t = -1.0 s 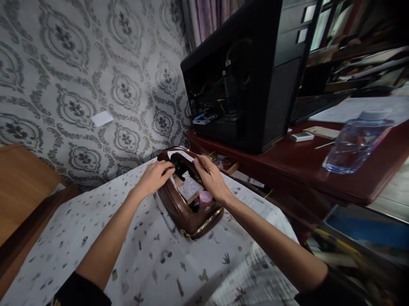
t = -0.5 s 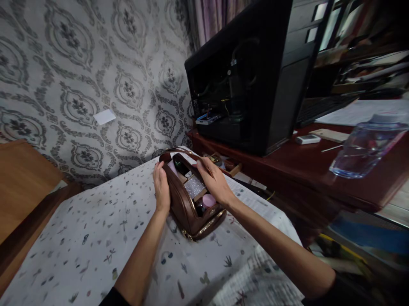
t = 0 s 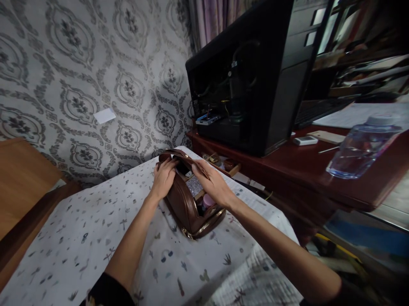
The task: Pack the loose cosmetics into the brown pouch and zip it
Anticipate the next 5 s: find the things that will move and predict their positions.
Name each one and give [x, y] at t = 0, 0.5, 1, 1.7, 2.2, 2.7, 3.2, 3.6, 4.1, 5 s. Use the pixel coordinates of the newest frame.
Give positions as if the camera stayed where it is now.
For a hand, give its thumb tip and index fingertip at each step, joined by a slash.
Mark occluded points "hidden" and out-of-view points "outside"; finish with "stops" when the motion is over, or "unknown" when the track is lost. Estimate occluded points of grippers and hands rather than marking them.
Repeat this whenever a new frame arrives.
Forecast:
brown leather pouch: [190, 196] [190, 196] [190, 198] [184, 194] [184, 195] [185, 192] [185, 190] [184, 189] [185, 189] [188, 189]
left hand: [172, 168]/[180, 162] [173, 170]/[178, 163] [170, 161]/[176, 154] [184, 186]/[189, 172] [182, 183]/[188, 172] [200, 202]/[195, 177] [204, 200]/[193, 176] [211, 193]/[196, 173] [195, 194]/[198, 178] [191, 203]/[191, 199]
right hand: [191, 166]/[186, 165] [191, 169]/[186, 162] [198, 185]/[189, 170] [189, 205]/[190, 177] [206, 183]/[197, 170] [230, 177]/[209, 172] [225, 177]/[205, 174] [222, 180]/[207, 172] [204, 204]/[207, 178] [208, 200]/[210, 180]

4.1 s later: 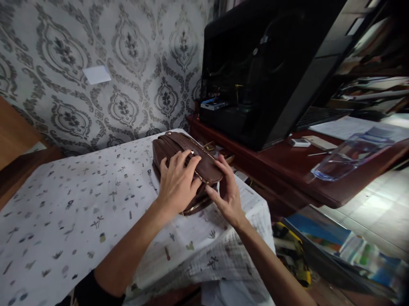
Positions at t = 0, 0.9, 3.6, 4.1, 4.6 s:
left hand: [195, 174]/[201, 159] [190, 183]/[191, 179] unknown

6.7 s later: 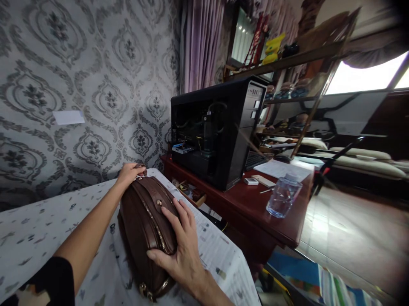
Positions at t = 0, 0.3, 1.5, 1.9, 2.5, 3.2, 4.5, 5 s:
brown leather pouch: [151, 231] [149, 231] [159, 223] [156, 220] [143, 230] [151, 231] stops
left hand: [146, 168]/[144, 172] [137, 174]/[133, 177] [130, 176]/[132, 182] [131, 177]/[135, 182] unknown

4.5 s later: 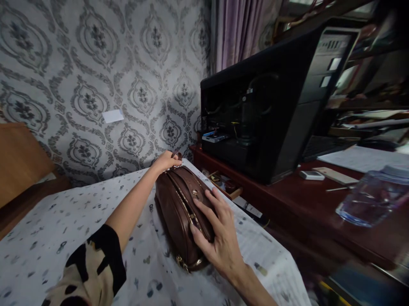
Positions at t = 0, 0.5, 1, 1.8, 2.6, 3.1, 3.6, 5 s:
left hand: [181, 162]/[178, 163] [186, 163]/[181, 166] [167, 170]/[161, 172] [182, 166]/[179, 166] [192, 167]/[186, 171] [170, 174]/[166, 177] [180, 173]/[176, 175] [175, 176]/[171, 181]

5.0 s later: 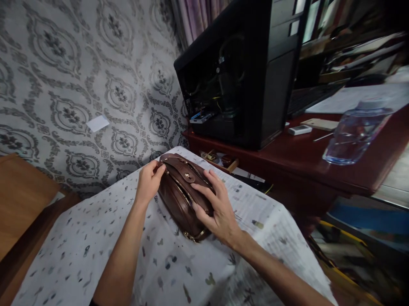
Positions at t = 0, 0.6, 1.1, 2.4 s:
left hand: [165, 166]/[164, 171] [178, 163]/[178, 162] [187, 156]/[184, 162] [175, 170]/[173, 177]
right hand: [195, 202]/[191, 187] [204, 200]/[204, 182] [198, 199]/[191, 183] [198, 204]/[199, 182]

